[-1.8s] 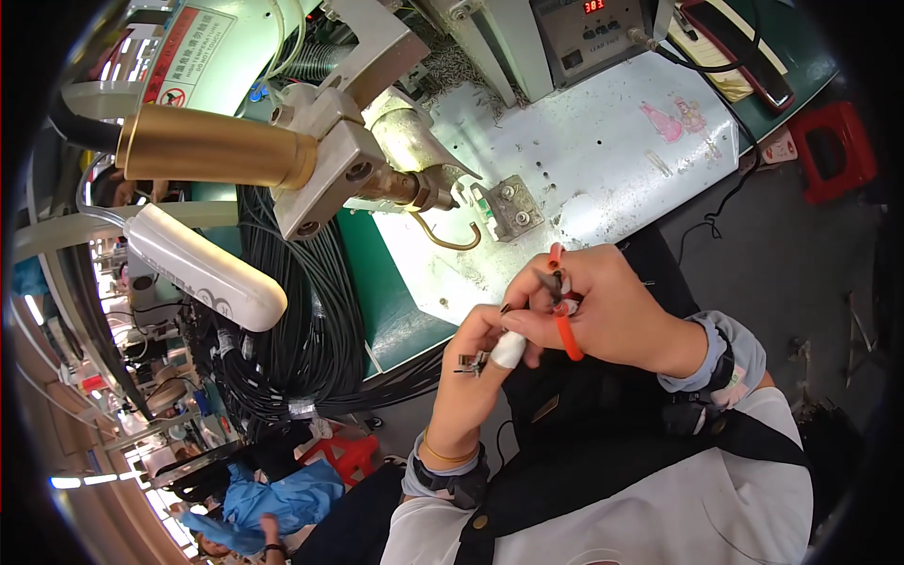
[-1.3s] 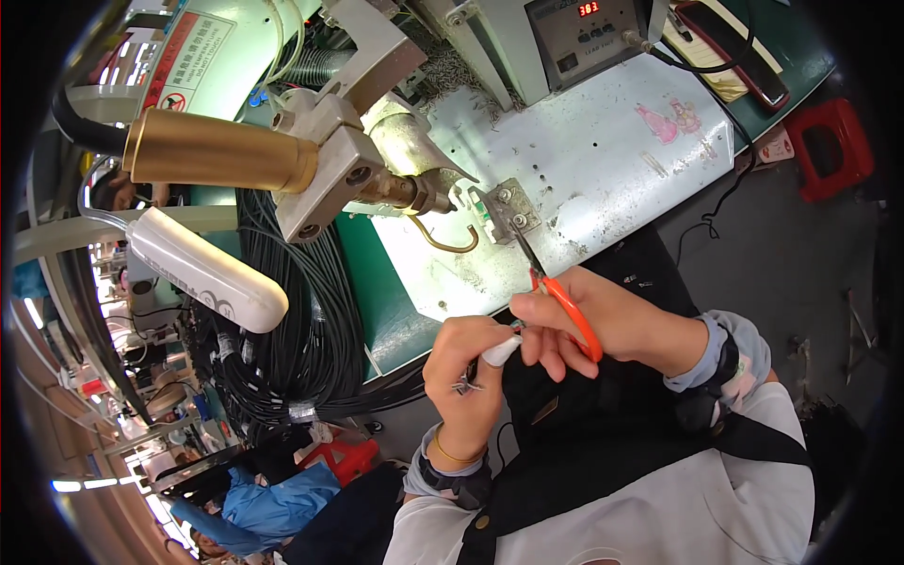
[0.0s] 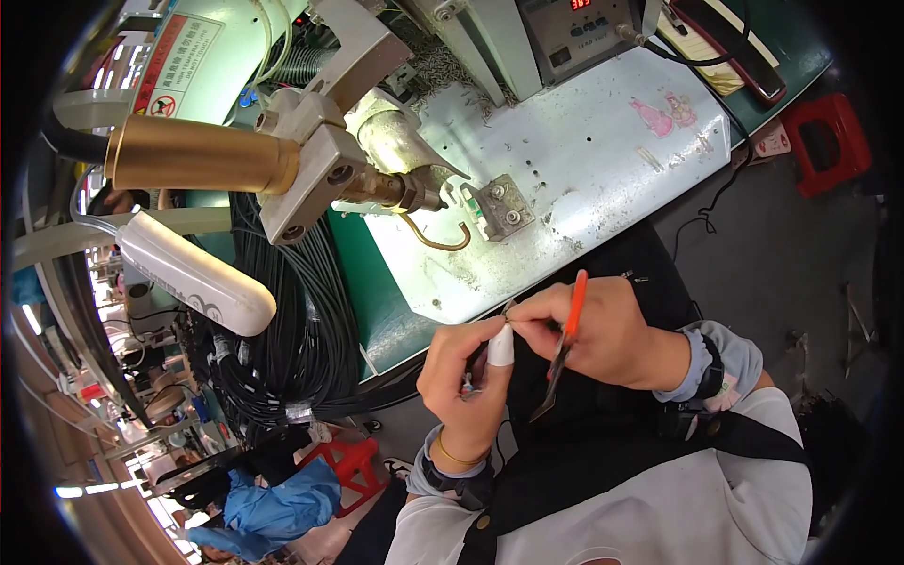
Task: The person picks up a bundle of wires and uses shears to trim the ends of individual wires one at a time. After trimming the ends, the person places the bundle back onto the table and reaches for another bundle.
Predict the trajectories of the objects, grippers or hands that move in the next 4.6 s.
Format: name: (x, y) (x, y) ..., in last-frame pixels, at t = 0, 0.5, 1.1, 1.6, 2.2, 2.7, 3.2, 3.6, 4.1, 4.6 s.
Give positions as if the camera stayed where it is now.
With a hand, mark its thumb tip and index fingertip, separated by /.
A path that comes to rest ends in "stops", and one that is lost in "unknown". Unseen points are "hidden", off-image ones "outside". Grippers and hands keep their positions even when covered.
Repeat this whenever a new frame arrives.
orange-handled shears: (565, 343) (564, 314) (531, 336) (530, 327) (497, 182) (495, 196) (524, 217) (561, 276) (536, 379) (529, 379)
bundle of black cables: (395, 387) (393, 388) (383, 388) (386, 386) (364, 374) (359, 364) (361, 378) (378, 388) stops
left hand: (502, 336)/(489, 328) (497, 336)/(491, 326) (482, 346)/(470, 344) (477, 330)/(465, 325) (450, 233)/(448, 230) (449, 248)/(440, 233) (464, 278)/(462, 256) (480, 333)/(472, 319) (478, 332)/(457, 319) (481, 333)/(462, 319)
right hand: (527, 323)/(528, 317) (533, 329)/(514, 309) (522, 357)/(552, 325) (526, 337)/(554, 323) (481, 211)/(499, 215) (484, 218)/(503, 211) (497, 239)/(506, 238) (521, 308)/(528, 326) (528, 379)/(588, 434) (523, 372)/(584, 433)

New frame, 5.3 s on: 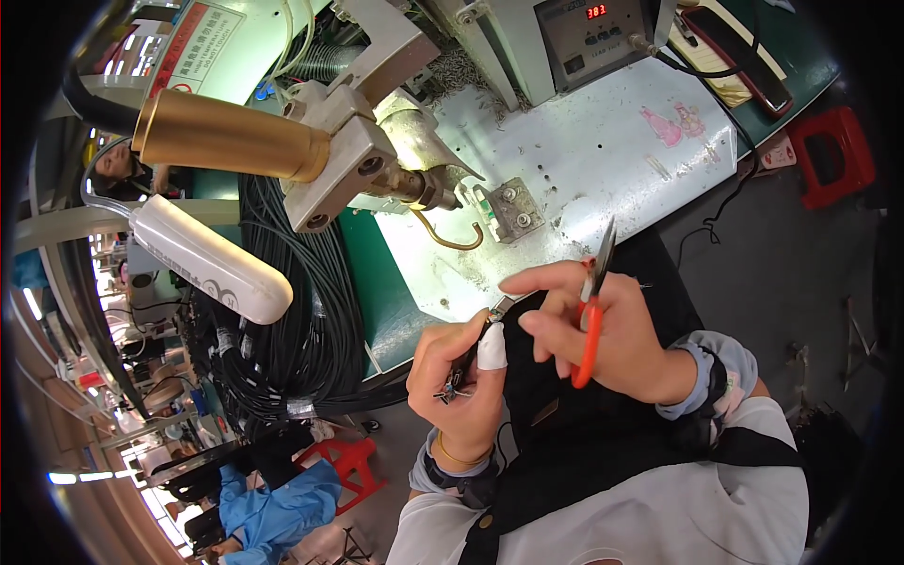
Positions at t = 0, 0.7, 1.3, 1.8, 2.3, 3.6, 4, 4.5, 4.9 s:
orange-handled shears: (592, 299) (569, 316) (546, 297) (594, 281) (564, 315) (558, 360) (560, 377) (578, 330) (583, 318)
left hand: (495, 334)/(478, 316) (489, 331)/(475, 317) (491, 338)/(476, 327) (499, 326)/(495, 301) (515, 330)/(507, 292) (496, 341)/(493, 328) (505, 342)/(499, 330) (512, 338)/(499, 328) (512, 337)/(501, 329)
right hand: (536, 312)/(527, 317) (535, 307)/(547, 282) (550, 306)/(560, 281) (532, 302)/(523, 270) (524, 337)/(518, 319) (533, 330)/(511, 313) (543, 331)/(522, 323) (534, 334)/(533, 321) (539, 340)/(535, 323)

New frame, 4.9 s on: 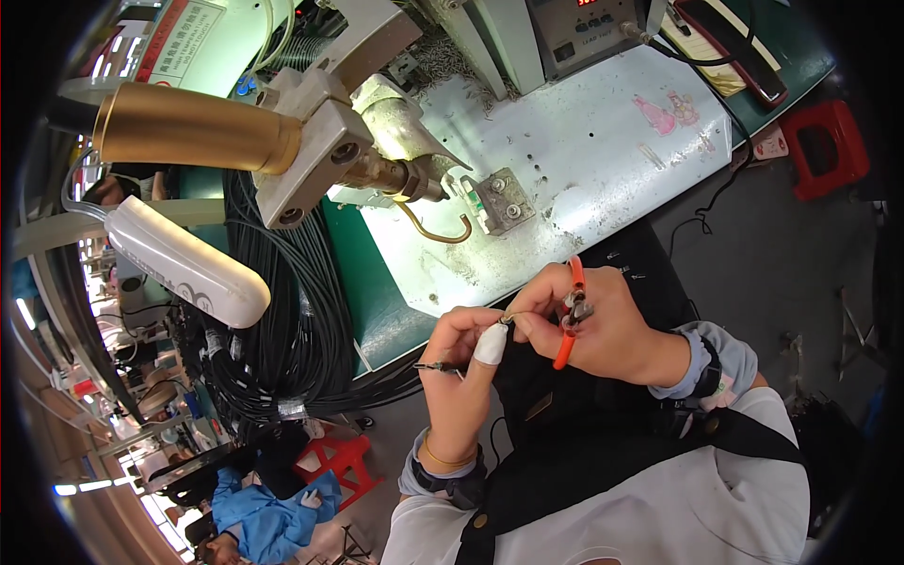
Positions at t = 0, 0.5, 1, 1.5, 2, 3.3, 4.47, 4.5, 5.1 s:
orange-handled shears: (576, 311) (542, 334) (533, 327) (521, 184) (498, 187) (561, 287) (564, 357) (563, 354) (583, 315)
bundle of black cables: (391, 386) (382, 390) (379, 389) (361, 381) (348, 364) (402, 397) (388, 403) stops
left hand: (504, 331)/(492, 324) (486, 342)/(474, 328) (485, 331)/(468, 320) (453, 226)/(454, 219) (459, 232)/(443, 216) (531, 337)/(521, 323) (517, 335)/(509, 324) (520, 333)/(512, 322) (506, 322)/(490, 302)
right hand: (532, 334)/(527, 318) (529, 355)/(563, 330) (525, 339)/(561, 327) (499, 205)/(519, 208) (482, 204)/(507, 202) (528, 302)/(539, 296) (541, 322)/(530, 320) (540, 319)/(531, 318) (531, 317)/(528, 306)

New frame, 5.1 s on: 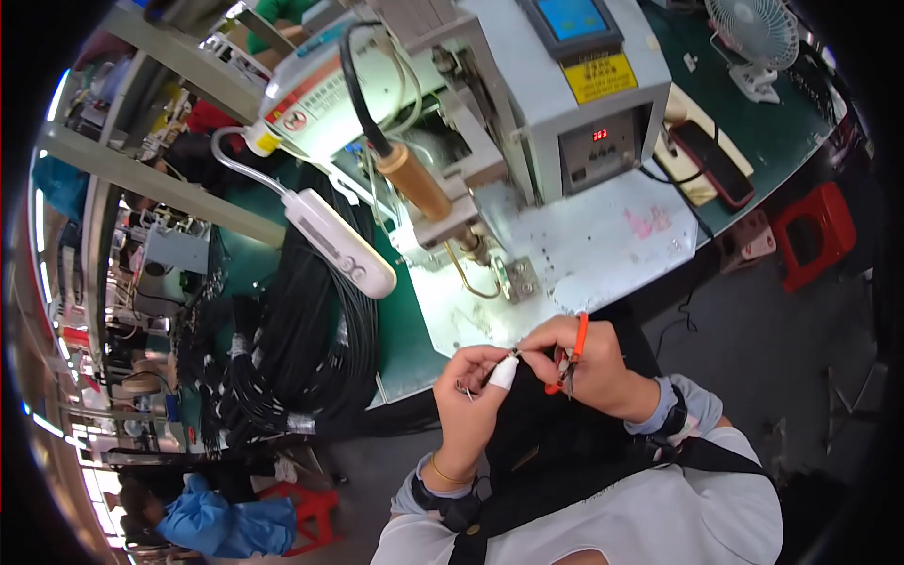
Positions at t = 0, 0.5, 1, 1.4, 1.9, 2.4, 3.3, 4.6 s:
orange-handled shears: (569, 360) (573, 363) (564, 342) (556, 348) (561, 350) (533, 370) (556, 353) (518, 272)
bundle of black cables: (407, 415) (407, 410) (402, 400) (404, 419) (407, 424) (399, 410) (401, 407) (390, 391)
left hand: (512, 367)/(502, 351) (506, 377)/(496, 362) (499, 372)/(487, 357) (506, 366)/(497, 355) (508, 366)/(500, 355) (491, 371)/(478, 359) (488, 332)/(486, 325) (478, 297)/(478, 292)
right hand: (532, 361)/(532, 350) (527, 378)/(525, 358) (520, 362)/(516, 357) (523, 357)/(523, 350) (524, 364)/(528, 355) (514, 388)/(549, 369) (537, 366)/(554, 367) (508, 285)/(520, 286)

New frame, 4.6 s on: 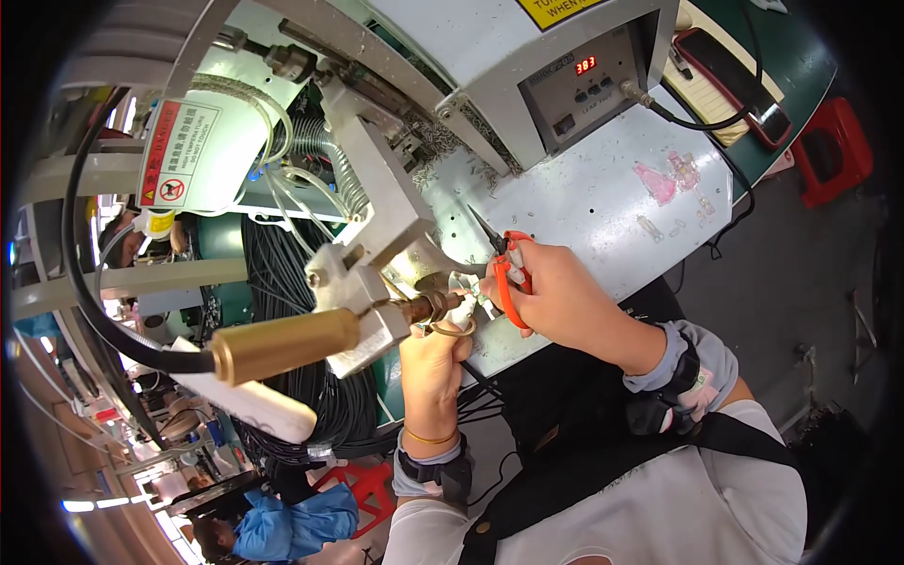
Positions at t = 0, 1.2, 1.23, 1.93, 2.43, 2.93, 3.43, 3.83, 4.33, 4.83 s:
orange-handled shears: (503, 263) (546, 348) (547, 347) (553, 405) (565, 421) (574, 414) (573, 429) (584, 401) (540, 390) (536, 384)
bundle of black cables: (379, 441) (422, 422) (422, 422) (415, 429) (419, 434) (411, 432) (407, 437) stops
left hand: (457, 308)/(460, 292) (513, 367)/(503, 359) (515, 368)/(505, 360) (509, 390)/(505, 378) (520, 396)/(515, 387) (516, 393)/(501, 378) (507, 402)/(489, 384) (506, 405)/(486, 391) (490, 405)/(474, 399) (487, 403)/(470, 398)
right hand: (491, 284)/(508, 280) (521, 353)/(536, 358) (521, 355)/(536, 360) (541, 388)/(513, 387) (548, 391)/(533, 393) (538, 374)/(536, 382) (530, 389)/(529, 393) (526, 404)/(522, 397) (523, 410)/(559, 384) (518, 397)/(557, 379)

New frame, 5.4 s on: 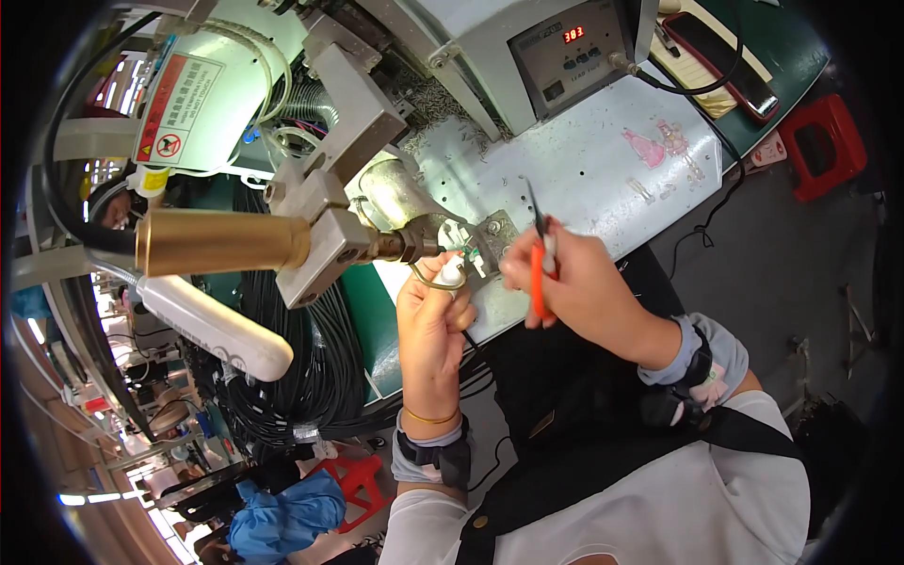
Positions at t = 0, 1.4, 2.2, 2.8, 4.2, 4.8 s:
orange-handled shears: (540, 254) (529, 259) (606, 285) (552, 304) (523, 346) (528, 371)
bundle of black cables: (377, 417) (376, 415) (345, 429) hidden hidden hidden
left hand: (452, 270)/(455, 262) (459, 325)/(464, 308) (365, 357)/(331, 355) (354, 351)/(323, 353) (355, 325)/(330, 322) (362, 330)/(338, 340)
right hand: (507, 270)/(524, 282) (496, 287)/(512, 293) (565, 291)/(576, 316) (523, 309)/(539, 326) (506, 363)/(528, 373) (521, 389)/(539, 389)

